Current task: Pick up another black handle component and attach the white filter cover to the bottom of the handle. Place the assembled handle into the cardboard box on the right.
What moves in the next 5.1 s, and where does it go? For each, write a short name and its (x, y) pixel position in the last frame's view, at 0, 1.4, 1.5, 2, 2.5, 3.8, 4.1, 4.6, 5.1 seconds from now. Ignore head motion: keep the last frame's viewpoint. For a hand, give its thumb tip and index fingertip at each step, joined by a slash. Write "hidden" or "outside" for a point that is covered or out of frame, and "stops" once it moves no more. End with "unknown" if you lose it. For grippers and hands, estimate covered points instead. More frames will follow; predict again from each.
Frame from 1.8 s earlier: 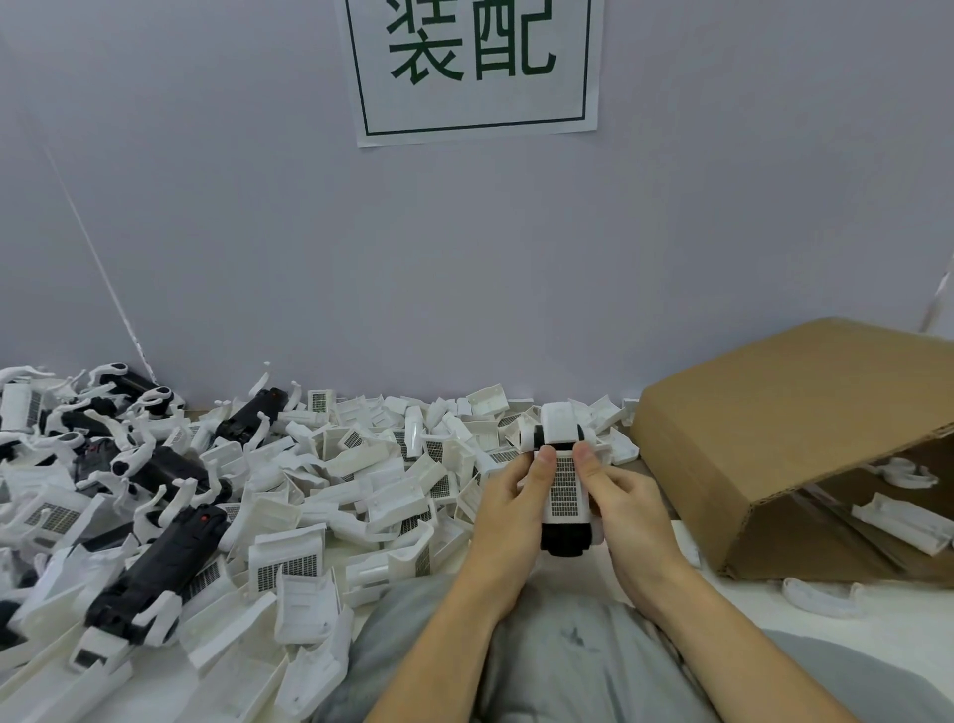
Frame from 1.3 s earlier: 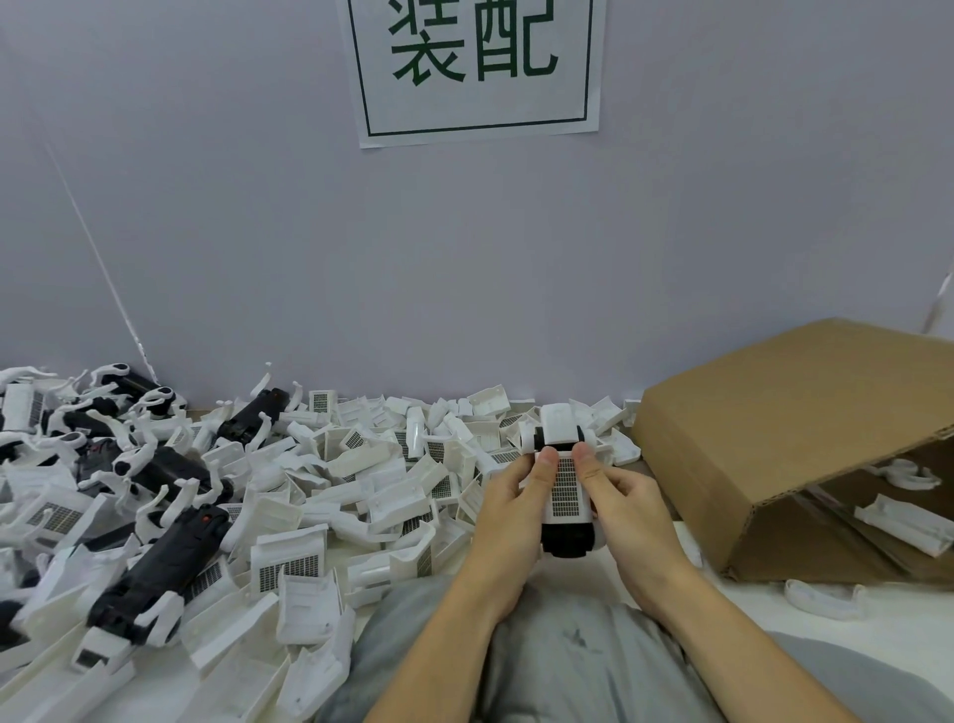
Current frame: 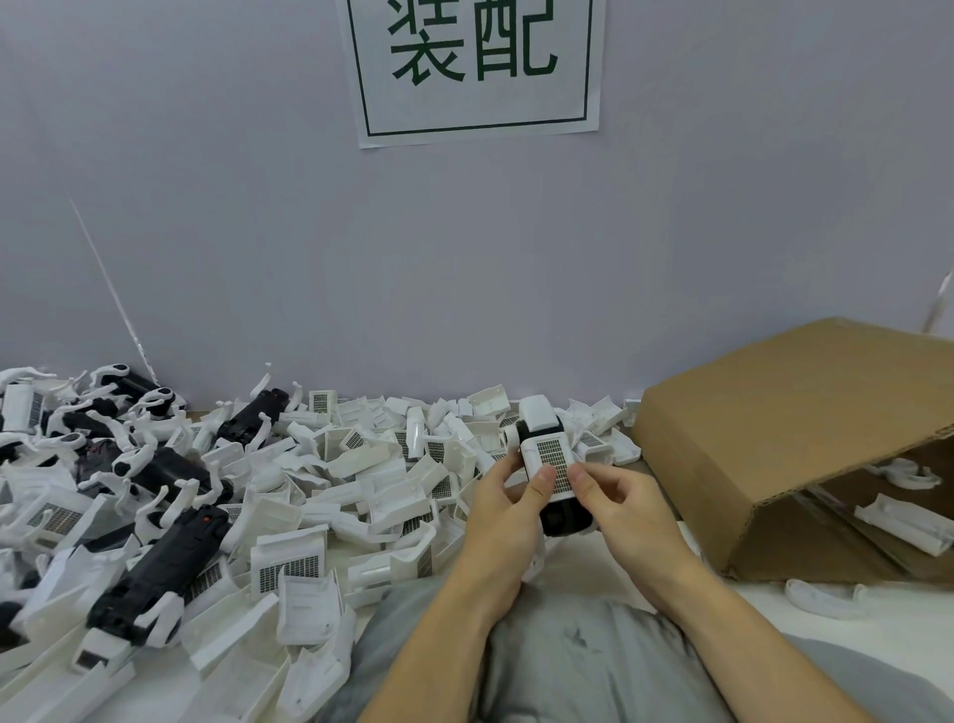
black handle with white legs and grille cover: (549, 467) (571, 468) (570, 470) (577, 485) (580, 469) (573, 451) (563, 463) (631, 380) (942, 301)
left hand: (549, 467)/(551, 451) (508, 442)/(497, 426) (512, 443)/(511, 430) (516, 458)/(516, 440) (517, 450)/(519, 455) (496, 447)/(508, 436) (491, 444)/(494, 438) (519, 471)/(548, 446) (570, 502)/(596, 507)
right hand: (569, 465)/(548, 463) (608, 441)/(588, 453) (607, 443)/(584, 457) (623, 458)/(591, 466) (653, 444)/(595, 446) (587, 493)/(598, 445) (572, 498)/(587, 455) (642, 406)/(641, 402) (717, 312)/(711, 301)

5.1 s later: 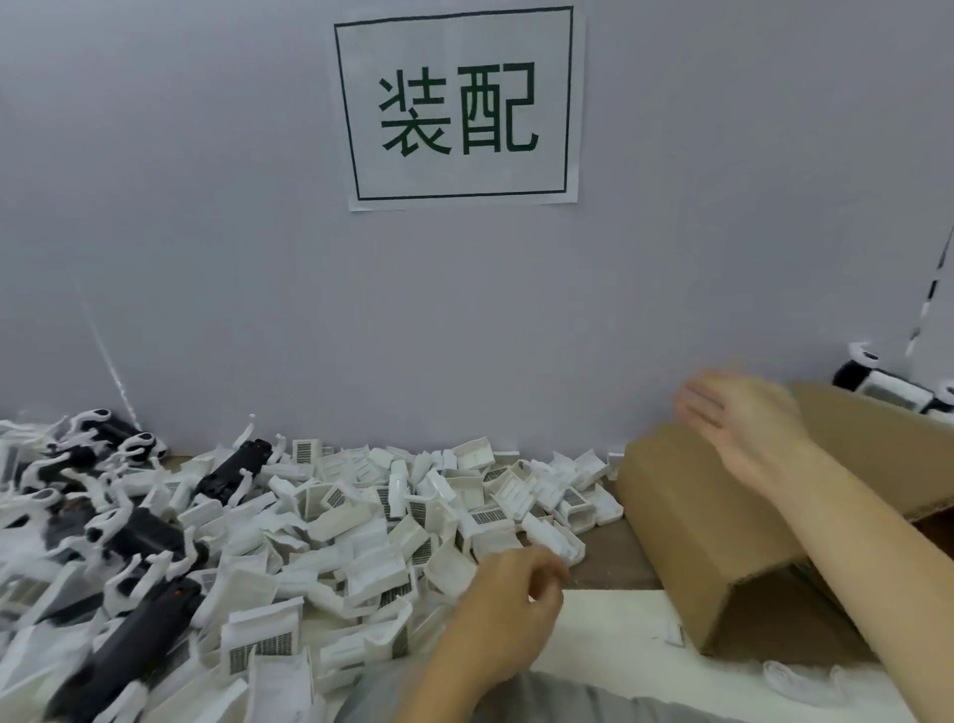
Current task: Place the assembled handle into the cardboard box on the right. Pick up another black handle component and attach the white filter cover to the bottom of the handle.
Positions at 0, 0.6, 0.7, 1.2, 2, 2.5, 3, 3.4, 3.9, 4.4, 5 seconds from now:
black handle with white legs: (234, 468) (247, 457) (249, 455) (247, 462) (531, 563) (543, 543) (537, 519) (522, 519) (535, 520) (555, 537) (557, 535)
left hand: (546, 577)/(572, 581) (264, 473)/(247, 441) (258, 474)/(246, 473) (228, 417)/(249, 413) (456, 476)/(473, 501) (486, 479)/(503, 492) (522, 488)/(546, 491) (505, 502)/(530, 504) (537, 520)/(546, 501) (518, 564)/(546, 553) (516, 561)/(546, 538)
right hand: (689, 385)/(684, 372) (544, 560)/(523, 562) (541, 564)/(518, 567) (538, 558)/(518, 560) (505, 576)/(517, 501) (555, 538)/(539, 505) (515, 554)/(540, 490) (495, 571)/(512, 519) (506, 573)/(522, 542) (537, 540)/(565, 497) (543, 532)/(555, 507)

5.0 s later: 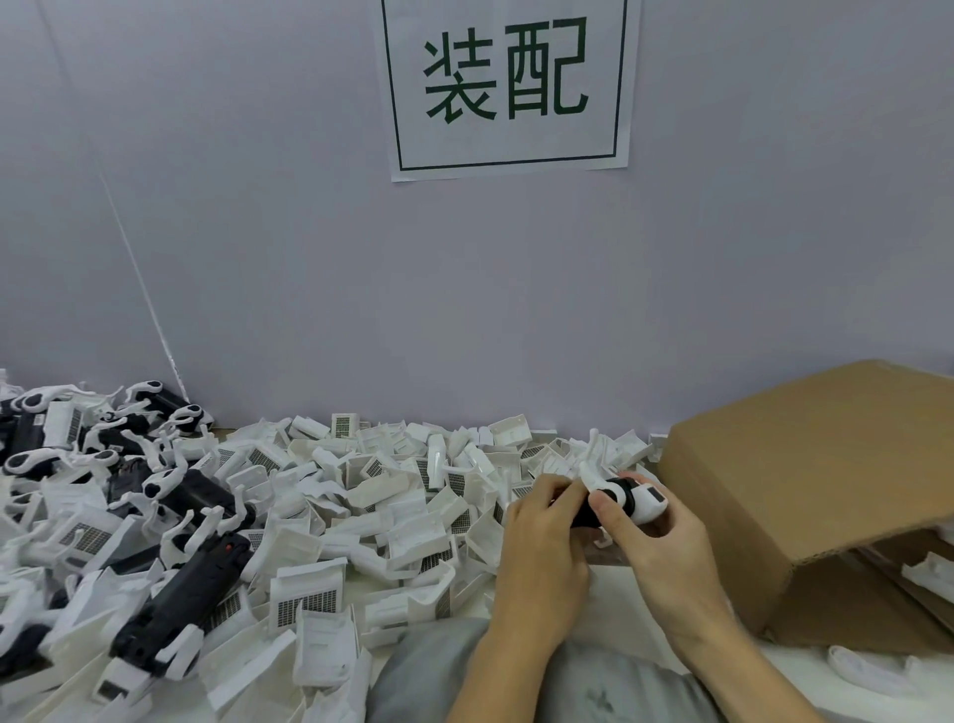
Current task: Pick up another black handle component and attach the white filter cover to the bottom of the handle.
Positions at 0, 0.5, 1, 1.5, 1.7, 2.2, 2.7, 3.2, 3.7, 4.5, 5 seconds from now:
black handle with white legs: (608, 504) (504, 479) (543, 487) (559, 501) (552, 501) (561, 501) (561, 500) (562, 501) (560, 499) (563, 501) (492, 458)
left hand: (562, 531)/(593, 509) (489, 444)/(517, 451) (519, 465)/(555, 467) (531, 476)/(563, 482) (523, 476)/(553, 473) (532, 472)/(562, 478) (533, 475)/(561, 477) (533, 472)/(559, 482) (533, 475)/(561, 478) (538, 473)/(561, 481) (489, 448)/(507, 438)
right hand: (592, 501)/(603, 478) (586, 537)/(570, 520) (567, 518)/(550, 544) (562, 548)/(549, 538) (560, 553)/(543, 533) (563, 553)/(549, 528) (556, 555)/(549, 529) (565, 555)/(550, 528) (561, 553)/(548, 532) (565, 552)/(547, 533) (559, 548)/(553, 520)

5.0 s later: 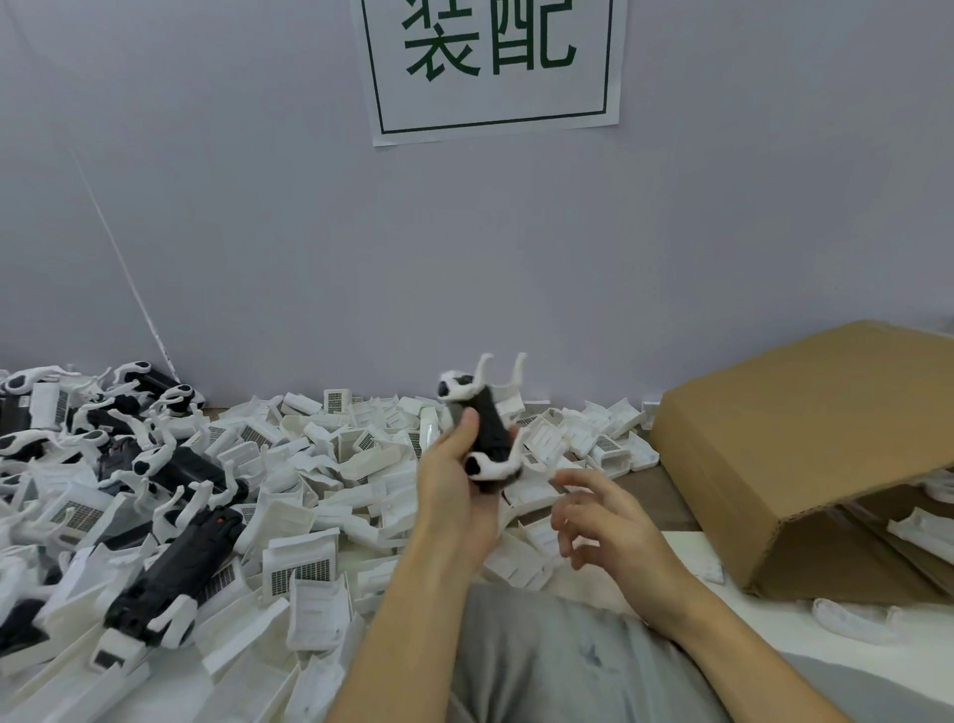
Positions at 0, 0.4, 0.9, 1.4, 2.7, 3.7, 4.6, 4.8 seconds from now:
black handle with white legs: (481, 426) (450, 440) (476, 436) (545, 469) (565, 459) (585, 480) (574, 468) (570, 468)
white filter cover with grille: hidden hidden (553, 531) (620, 469) (566, 462) (584, 483) (574, 459) (570, 459)
left hand: (478, 417)/(496, 406) (464, 413)/(467, 420) (500, 420)/(471, 424) (556, 459)/(538, 463) (555, 440)/(570, 445) (574, 443)/(590, 477) (569, 473)/(581, 464) (563, 470)/(577, 463)
right hand: (549, 512)/(544, 486) (516, 548)/(522, 527) (566, 520)/(572, 527) (638, 464)/(636, 458) (580, 462)/(567, 453) (591, 451)/(569, 472) (579, 471)/(562, 460) (578, 472)/(559, 462)

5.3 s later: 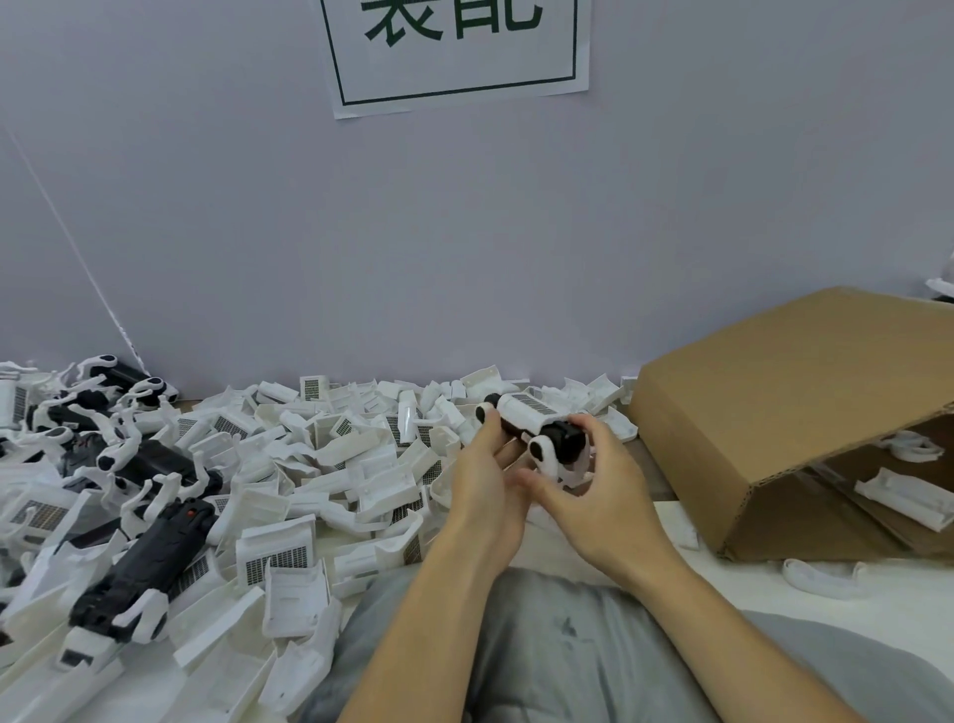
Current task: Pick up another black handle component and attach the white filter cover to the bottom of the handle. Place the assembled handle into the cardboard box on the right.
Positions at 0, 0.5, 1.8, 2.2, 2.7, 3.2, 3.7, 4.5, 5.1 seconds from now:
black handle with white legs: (535, 426) (550, 423) (505, 444) (511, 403) (829, 235) hidden hidden hidden hidden
black handle with white legs: (160, 464) (160, 464) (160, 464) (160, 464) (160, 464) (160, 464) (156, 469) (323, 347) (508, 466)
white filter cover with grille: (526, 413) (557, 405) (511, 433) (521, 390) hidden hidden hidden hidden hidden
left hand: (499, 410)/(538, 418) (455, 396)/(463, 380) (455, 407)/(460, 397) (447, 375)/(445, 367) (571, 449)/(590, 458) (395, 437)/(404, 443) (145, 441)/(147, 416) (267, 325)/(278, 304) (452, 457)/(466, 467)
right hand: (519, 468)/(551, 424) (595, 425)/(582, 415) (531, 481)/(544, 447) (538, 423)/(554, 446) (832, 260)/(817, 238) (575, 420)/(551, 407) (564, 472)/(529, 462) (557, 460)/(526, 442) (537, 484)/(532, 369)

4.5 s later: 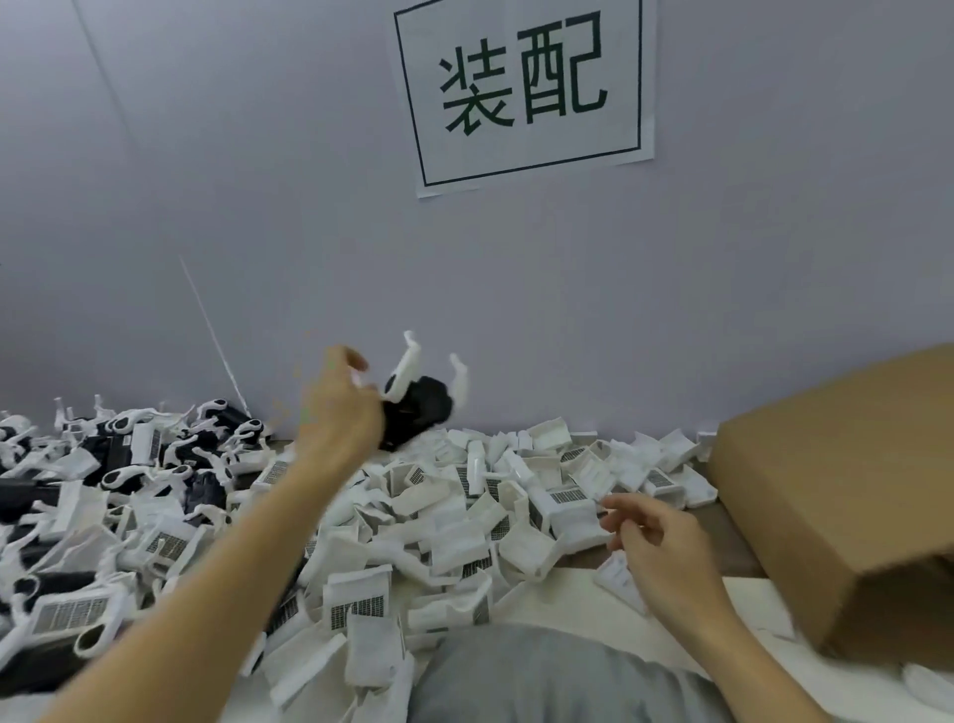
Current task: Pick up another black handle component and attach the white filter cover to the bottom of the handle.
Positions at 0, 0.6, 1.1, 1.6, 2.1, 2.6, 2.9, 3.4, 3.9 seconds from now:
black handle with white legs: (405, 410) (578, 536) (598, 485) (589, 484) (584, 489) (590, 490) (586, 479) (623, 511) (625, 510)
left hand: (357, 387)/(367, 368) (521, 516)/(535, 528) (532, 433)/(552, 461) (600, 460)/(617, 487) (600, 481)/(603, 471) (603, 485)/(607, 473) (599, 488)/(603, 465) (593, 536)/(620, 533) (598, 533)/(618, 524)
right hand: (629, 525)/(596, 504) (609, 552)/(602, 435) (608, 500)/(620, 483) (590, 505)/(618, 489) (565, 535)/(590, 515) (568, 535)/(599, 527) (577, 532)/(589, 476) (603, 505)/(627, 470) (604, 500)/(628, 469)

